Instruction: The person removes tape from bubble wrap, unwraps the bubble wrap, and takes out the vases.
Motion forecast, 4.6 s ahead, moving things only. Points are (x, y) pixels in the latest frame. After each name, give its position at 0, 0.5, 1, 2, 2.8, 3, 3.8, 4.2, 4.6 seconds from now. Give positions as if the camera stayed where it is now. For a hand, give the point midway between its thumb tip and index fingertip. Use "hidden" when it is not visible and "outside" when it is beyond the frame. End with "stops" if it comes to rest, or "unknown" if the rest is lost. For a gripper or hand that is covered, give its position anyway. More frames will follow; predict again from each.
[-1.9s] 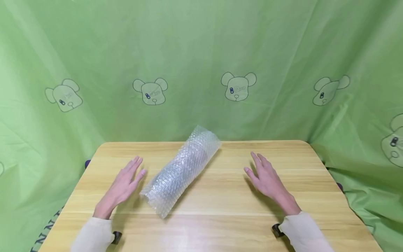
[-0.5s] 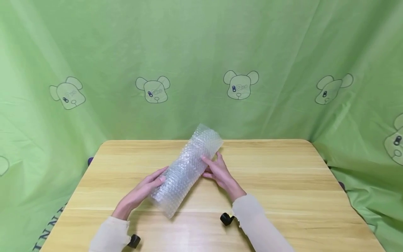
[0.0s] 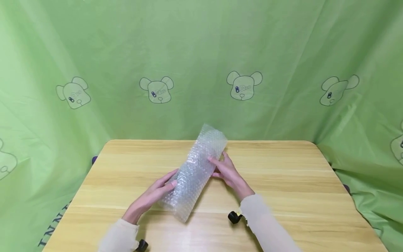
clear bubble wrap sheet: (196, 172) (207, 176) (217, 176) (218, 177) (217, 178) (218, 177) (222, 177) stops
ribbed tinted glass vase: (195, 174) (206, 176) (216, 178) (217, 177) (216, 178) (217, 178) (222, 179) stops
left hand: (187, 175) (204, 178) (215, 180) (215, 180) (216, 177) (218, 175) (222, 176) stops
right hand: (224, 153) (229, 151) (235, 150) (238, 156) (210, 165) (213, 165) (220, 169) stops

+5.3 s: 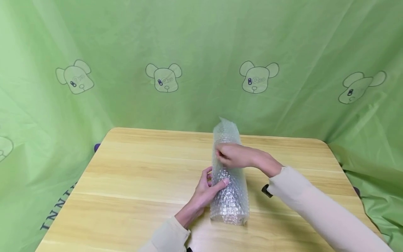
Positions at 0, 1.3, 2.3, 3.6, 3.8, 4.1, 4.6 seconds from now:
clear bubble wrap sheet: (229, 174) (238, 176) stops
left hand: (230, 172) (220, 175) (221, 175) (219, 173) (220, 171) (229, 167) (245, 178)
right hand: (228, 157) (275, 161) (300, 169) (267, 176) (266, 179) unknown

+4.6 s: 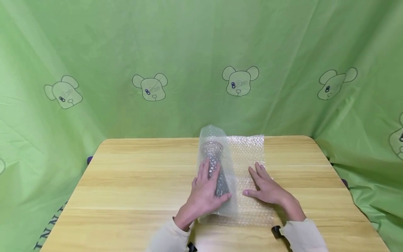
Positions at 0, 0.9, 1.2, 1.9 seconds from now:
clear bubble wrap sheet: (229, 178) (227, 178) (220, 178) (212, 179)
left hand: (234, 177) (205, 166) (188, 169) (163, 171)

